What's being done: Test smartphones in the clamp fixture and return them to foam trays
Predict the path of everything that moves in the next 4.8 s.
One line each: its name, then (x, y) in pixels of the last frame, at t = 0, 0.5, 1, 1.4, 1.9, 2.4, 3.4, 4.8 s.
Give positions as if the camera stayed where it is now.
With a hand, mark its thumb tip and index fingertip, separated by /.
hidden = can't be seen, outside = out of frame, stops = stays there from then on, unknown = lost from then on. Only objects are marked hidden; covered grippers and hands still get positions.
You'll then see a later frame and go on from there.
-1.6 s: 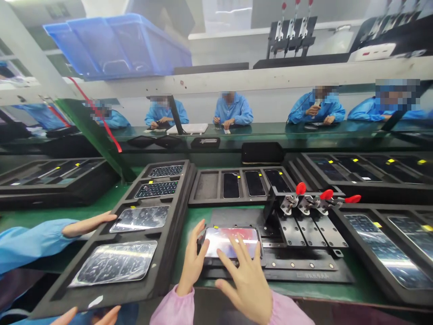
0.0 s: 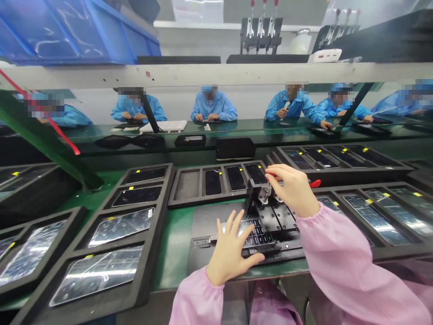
red-handled toggle clamp lever: (270, 175) (270, 175) (271, 176) (271, 176) (270, 176) (269, 177) (268, 206) (268, 205)
left hand: (261, 258)/(255, 227) (273, 260)/(260, 221) (257, 264)/(246, 233) (264, 264)/(256, 222) (267, 262)/(257, 216) (246, 269)/(237, 228) (232, 257)/(224, 226) (236, 268)/(228, 234)
right hand: (269, 174)/(264, 173) (270, 175)/(265, 173) (268, 177)/(265, 173) (268, 177)/(265, 173) (267, 176)/(264, 173) (269, 177)/(265, 174) (270, 224)/(264, 216) unknown

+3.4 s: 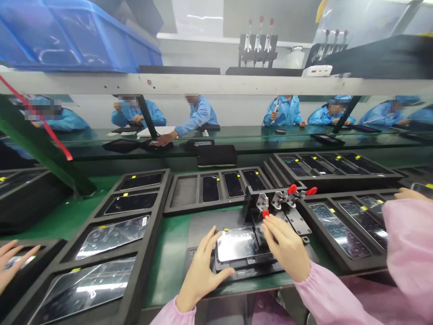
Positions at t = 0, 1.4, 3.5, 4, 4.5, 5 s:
left hand: (229, 269)/(221, 236) (234, 281)/(225, 244) (215, 272)/(201, 241) unknown

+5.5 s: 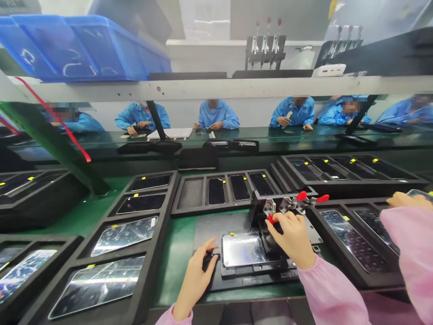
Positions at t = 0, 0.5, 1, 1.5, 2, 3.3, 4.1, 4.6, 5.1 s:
smartphone with yellow sticker: (248, 248) (248, 248) (248, 248) (271, 247) (266, 247) stops
black sliding phone holder: (250, 266) (250, 266) (250, 266) (276, 264) (269, 264) stops
red-handled toggle clamp lever: (271, 218) (271, 219) (278, 190) stops
red-handled toggle clamp lever: (302, 196) (302, 196) (302, 196) (299, 196) (299, 202) (289, 215) stops
left hand: (214, 256)/(214, 239) (214, 256)/(215, 241) (213, 255)/(216, 242) (237, 251)/(239, 239) (227, 254)/(226, 234) (236, 256)/(233, 235) unknown
right hand: (271, 221)/(274, 223) (271, 221)/(273, 223) (305, 222)/(328, 208) (302, 191)/(299, 192) (304, 205)/(304, 208) (326, 266)/(323, 261) (318, 255)/(318, 261) (317, 254)/(317, 261) (316, 251)/(316, 256)

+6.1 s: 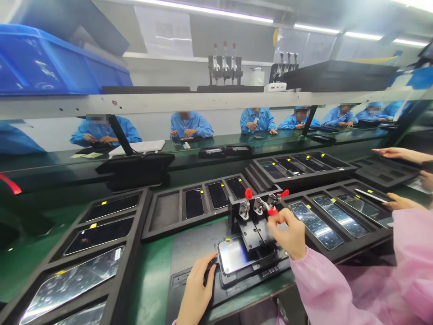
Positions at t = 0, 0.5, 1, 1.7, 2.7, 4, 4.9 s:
smartphone with yellow sticker: (244, 252) (260, 248) stops
black sliding phone holder: (248, 268) (266, 263) (264, 262) (264, 262) (264, 262) (264, 262) (260, 263)
red-handled toggle clamp lever: (272, 212) (269, 197) stops
red-handled toggle clamp lever: (285, 193) (285, 192) (275, 212) (275, 211) (275, 211) (280, 211) (287, 198)
left hand: (213, 266)/(217, 256) (229, 258)/(233, 247) (229, 259)/(230, 245) (229, 258)/(226, 238) (232, 260)/(234, 252) (231, 261)/(232, 247) (223, 261)/(227, 257)
right hand: (272, 216)/(279, 224) (285, 194)/(282, 188) (283, 228)/(278, 213) (307, 260)/(308, 251) (297, 262)/(298, 258) (274, 213)/(280, 213) (299, 235)/(307, 245)

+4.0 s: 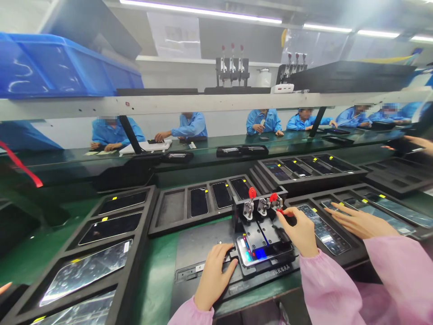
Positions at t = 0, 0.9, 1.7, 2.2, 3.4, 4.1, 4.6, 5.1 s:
smartphone with yellow sticker: (261, 248) (260, 249) (195, 271) (196, 270) (184, 275) (165, 206) (170, 212) (172, 209)
smartphone with yellow sticker: (198, 201) (198, 201) (198, 201) (198, 201) (198, 201) (198, 201) (198, 201) (192, 215)
black sliding phone holder: (266, 263) (263, 265) (196, 292) (200, 284) stops
red-handled toggle clamp lever: (285, 213) (292, 200) stops
left hand: (234, 260)/(235, 247) (226, 260)/(230, 256) (152, 287)/(155, 272) (154, 287)/(156, 272) (153, 289)/(156, 273) stops
right hand: (279, 214)/(285, 215) (303, 237)/(312, 248) (214, 270)/(208, 263) (221, 248)/(216, 241) (188, 294)/(180, 246) (155, 200)/(169, 186) (171, 196)/(177, 191) unknown

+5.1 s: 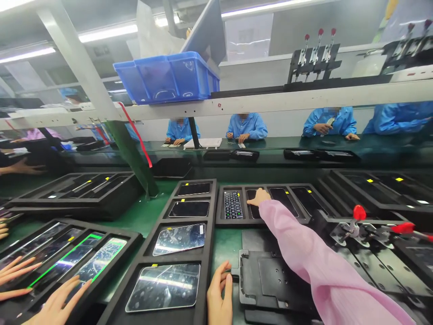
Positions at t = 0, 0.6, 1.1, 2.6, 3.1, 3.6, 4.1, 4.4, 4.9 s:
smartphone with yellow sticker: (261, 215) (265, 247) (270, 275) (275, 274) (275, 274) (272, 274) (277, 276) (279, 277) (321, 279)
black sliding phone holder: (269, 280) (269, 280) (269, 280) (269, 280) (269, 280) (269, 280) (279, 300) (280, 301) (327, 303)
left hand: (230, 275)/(228, 264) (233, 277)/(231, 264) (235, 276)/(234, 265) (237, 278)/(235, 264) (236, 276)/(235, 265) (235, 277)/(233, 264) (252, 285)/(255, 268) (245, 281)/(243, 258) (275, 286)/(274, 259)

